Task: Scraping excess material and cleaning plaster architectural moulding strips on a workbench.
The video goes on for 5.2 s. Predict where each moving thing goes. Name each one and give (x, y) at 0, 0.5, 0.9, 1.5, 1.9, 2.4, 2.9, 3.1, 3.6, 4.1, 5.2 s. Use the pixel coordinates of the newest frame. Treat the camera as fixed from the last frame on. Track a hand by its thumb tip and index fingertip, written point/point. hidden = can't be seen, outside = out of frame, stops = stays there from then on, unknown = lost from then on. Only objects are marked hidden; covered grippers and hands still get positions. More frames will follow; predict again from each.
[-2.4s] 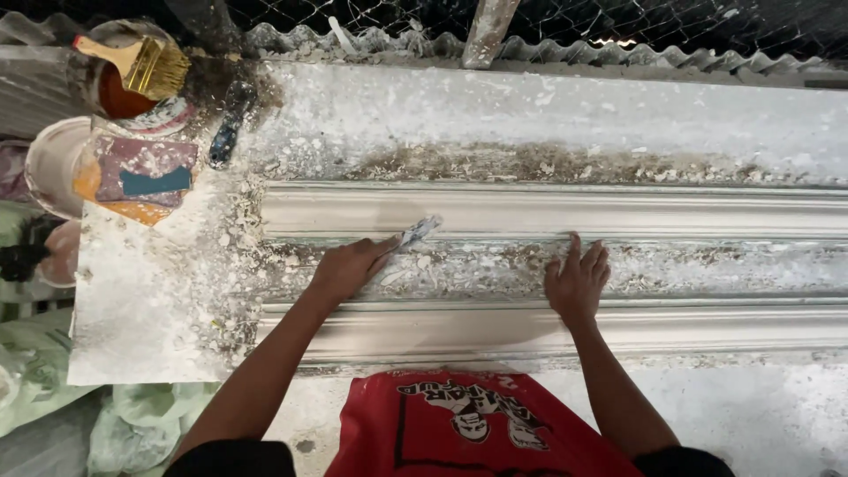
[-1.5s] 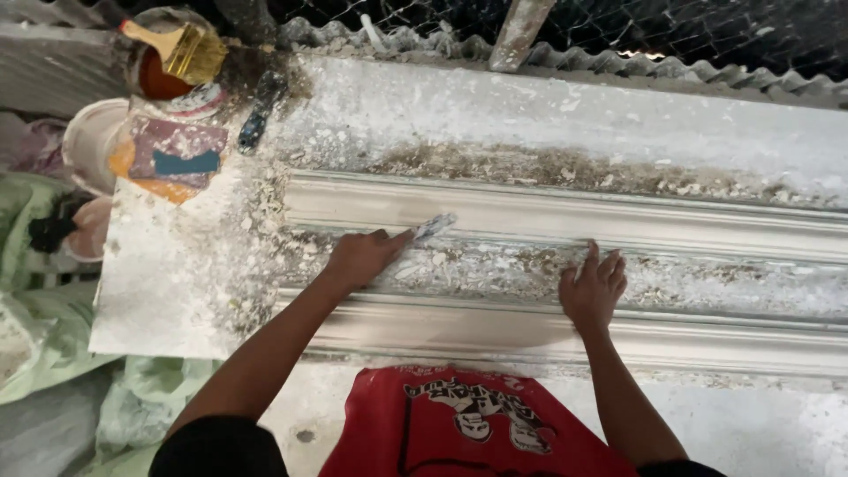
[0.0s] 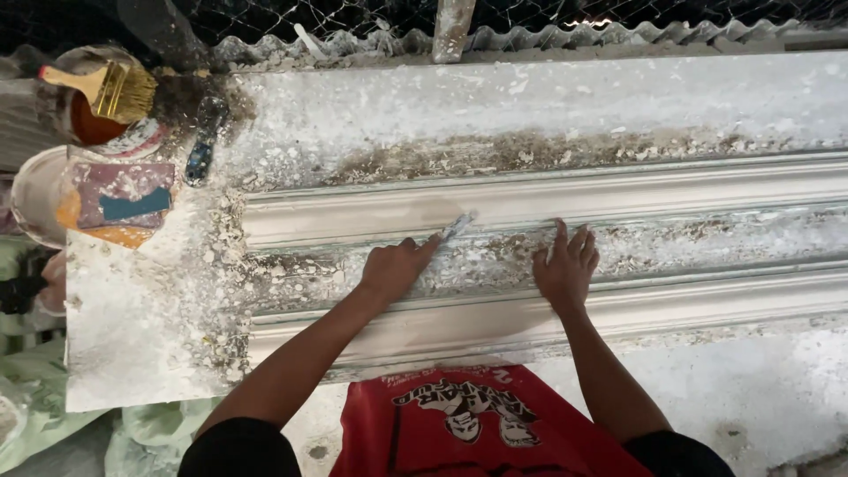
plaster-covered metal scraper: (453, 229) (483, 228) (493, 226) (486, 224) (499, 224) (515, 224) (509, 222) (527, 222) (522, 222) (555, 224) (599, 221)
left hand: (424, 257)/(439, 238) (448, 257)/(465, 235) (457, 257)/(475, 234) (459, 256)/(475, 237) (468, 255)/(485, 235) (487, 254)/(500, 236) (478, 263)/(499, 235) (492, 258)/(510, 232) (494, 251)/(508, 231) (518, 249)/(535, 232) (566, 249)/(582, 228)
right hand: (544, 253)/(561, 222) (544, 253)/(561, 223) (543, 253)/(562, 223) (541, 252)/(558, 222) (540, 252)/(558, 222) (540, 251)/(557, 222) (539, 250)/(558, 222) (536, 252)/(561, 223) (536, 251)/(565, 222) (606, 251)/(635, 226) (656, 238)/(687, 216)

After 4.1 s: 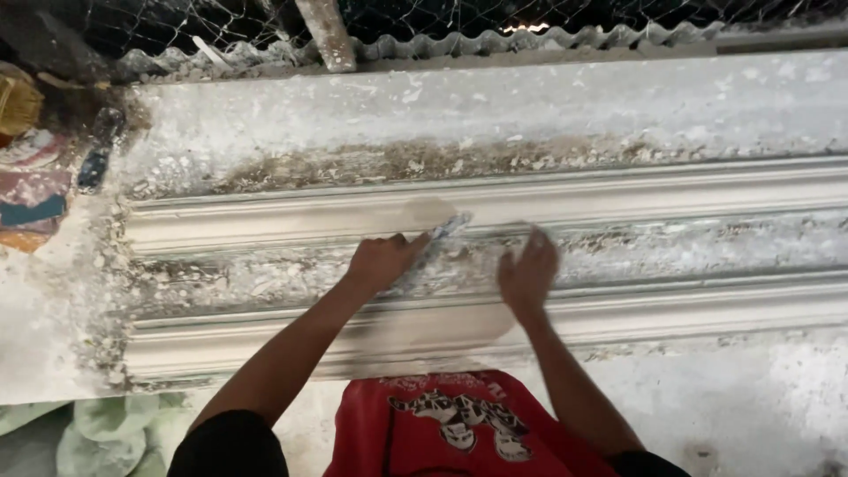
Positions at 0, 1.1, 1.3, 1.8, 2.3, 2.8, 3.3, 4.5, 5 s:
plaster-covered metal scraper: (443, 229) (491, 226) (497, 223) (532, 228) (532, 227) (556, 226) (556, 224) (572, 225) (585, 226)
left hand: (405, 255)/(422, 237) (457, 254)/(473, 233) (468, 251)/(481, 232) (495, 253)/(509, 235) (504, 253)/(515, 235) (523, 252)/(538, 235) (527, 249)/(542, 230) (541, 253)/(554, 233) (558, 252)/(569, 232)
right hand: (509, 255)/(535, 231) (559, 242)/(590, 219) (556, 243)/(589, 220) (622, 247)/(642, 224) (617, 243)/(649, 221) (617, 243)/(648, 223) (619, 244)/(645, 222) (615, 242)/(645, 221) (612, 239)/(644, 220)

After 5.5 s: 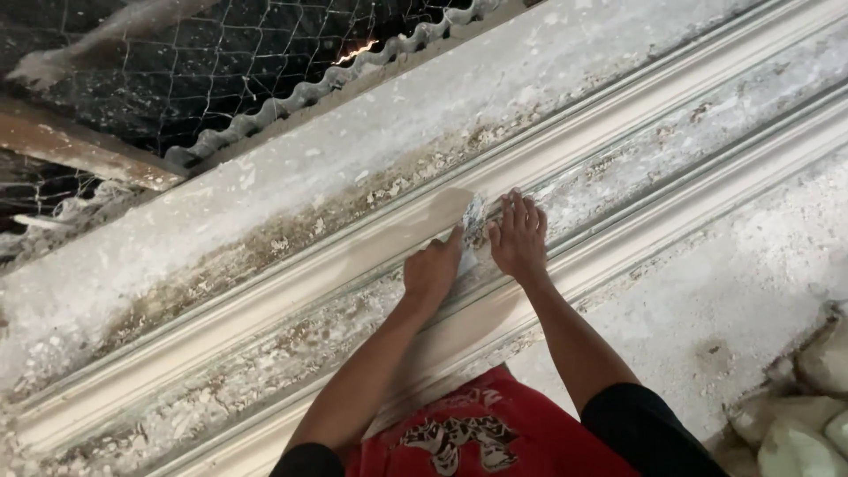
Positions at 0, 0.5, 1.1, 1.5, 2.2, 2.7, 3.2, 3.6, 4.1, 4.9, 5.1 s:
plaster-covered metal scraper: (468, 219) (481, 206) (497, 212) (500, 208) (530, 191) (531, 187) (547, 180) (555, 176) (578, 157) (615, 147) (609, 146)
left hand: (454, 249)/(459, 228) (465, 238)/(465, 222) (480, 242)/(481, 223) (485, 242)/(486, 222) (514, 228)/(518, 206) (518, 229)/(521, 203) (533, 216)/(535, 191) (541, 211)/(544, 187) (565, 192)/(565, 174) (600, 176)/(602, 159) (595, 179)/(603, 158)
right hand: (490, 220)/(506, 193) (539, 201)/(547, 170) (577, 184)/(593, 153) (578, 180)/(594, 149) (573, 182)/(594, 149) (570, 181)/(591, 149) (569, 179)/(591, 149) (568, 181)/(590, 150) (604, 172)/(614, 136) (714, 100)/(728, 70) (712, 102)/(728, 71)

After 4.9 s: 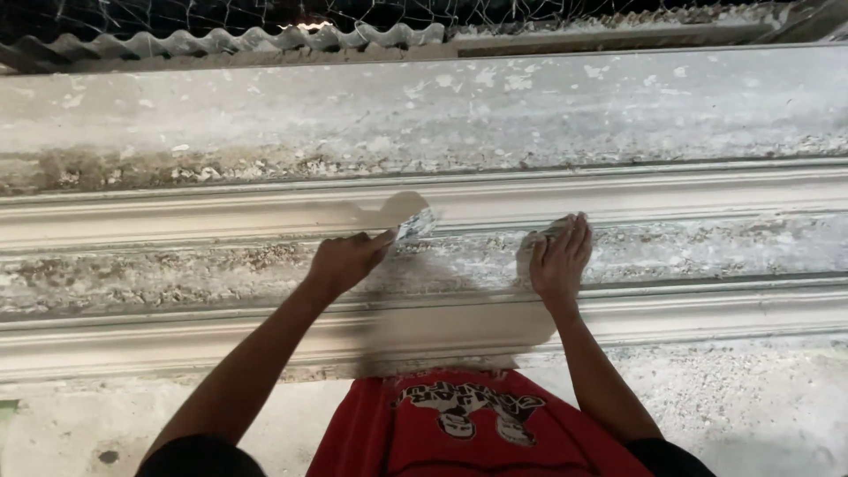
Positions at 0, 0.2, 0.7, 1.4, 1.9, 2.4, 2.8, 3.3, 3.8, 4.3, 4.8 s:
plaster-covered metal scraper: (409, 229) (406, 226) (439, 223) (473, 218) (489, 217) (516, 217) (522, 217) (535, 219) (528, 230) (561, 236) (577, 238)
left hand: (379, 249)/(389, 234) (375, 250)/(392, 233) (407, 247)/(421, 229) (444, 241)/(445, 243) (459, 245)/(473, 228) (485, 245)/(496, 228) (490, 247)/(504, 227) (499, 247)/(515, 229) (500, 249)/(514, 233) (532, 257)/(540, 243) (551, 260)/(557, 244)
right hand: (540, 237)/(569, 216) (538, 237)/(570, 216) (540, 237)/(569, 217) (537, 238)/(564, 221) (537, 237)/(564, 220) (538, 240)/(563, 218) (539, 238)/(563, 217) (532, 246)/(560, 219) (533, 257)/(557, 227) (611, 264)/(636, 243) (664, 265)/(688, 238)

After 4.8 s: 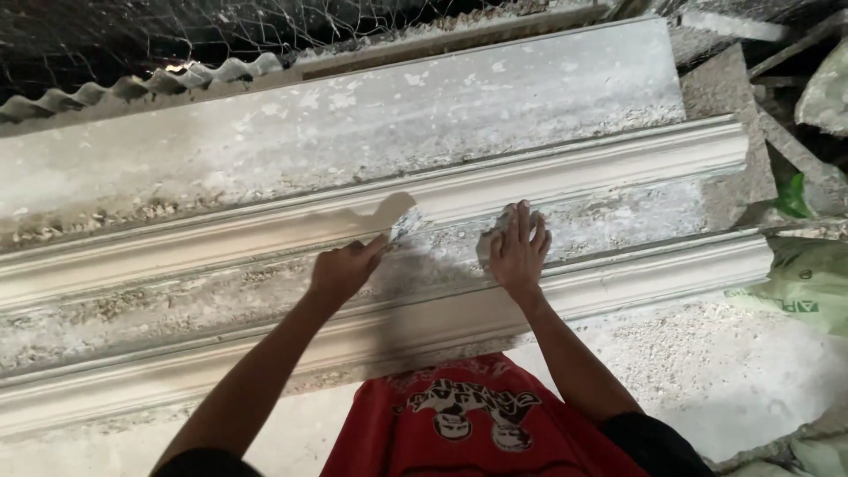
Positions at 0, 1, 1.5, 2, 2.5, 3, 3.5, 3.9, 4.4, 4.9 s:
plaster-covered metal scraper: (401, 229) (388, 235) (362, 243) (428, 224) (434, 224) (456, 219) (449, 220) (455, 218) (475, 212) (468, 211)
left hand: (378, 256)/(384, 239) (370, 261)/(375, 248) (332, 268)/(342, 257) (402, 254)/(412, 235) (409, 251)/(419, 232) (427, 248)/(439, 230) (427, 246)/(441, 225) (427, 243)/(445, 223) (441, 237)/(458, 221) (441, 235)/(457, 220)
right hand: (499, 238)/(514, 208) (517, 229)/(536, 205) (519, 232)/(537, 202) (520, 232)/(538, 204) (520, 232)/(539, 206) (515, 232)/(541, 203) (512, 234)/(537, 204) (511, 234)/(536, 204) (513, 233)/(537, 202) (518, 231)/(541, 203)

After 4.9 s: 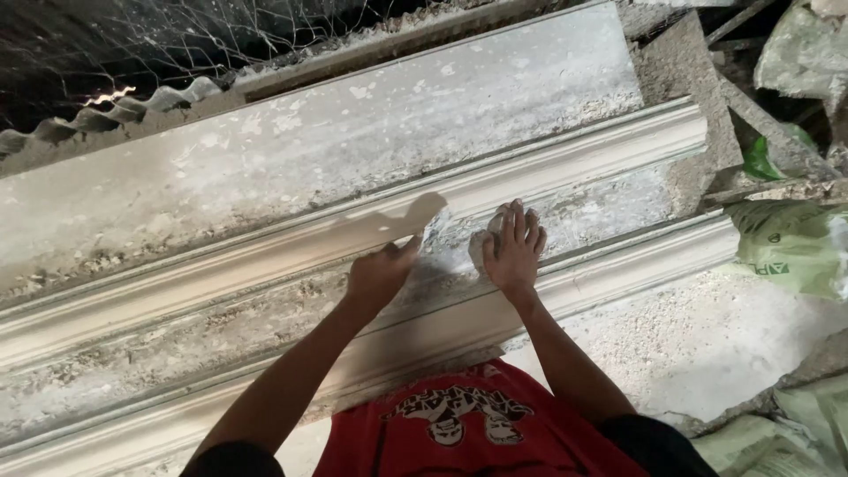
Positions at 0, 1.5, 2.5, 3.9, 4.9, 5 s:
plaster-covered metal scraper: (431, 228) (461, 220) (476, 218) (500, 207) (557, 211) (550, 212)
left hand: (404, 255)/(419, 238) (438, 254)/(443, 234) (454, 251)/(462, 228) (477, 235)/(485, 216) (535, 243)/(537, 230) (531, 242)/(536, 227)
right hand: (486, 241)/(507, 210) (482, 243)/(505, 209) (485, 243)/(507, 206) (488, 243)/(524, 202) (626, 216)/(642, 184) (627, 216)/(644, 184)

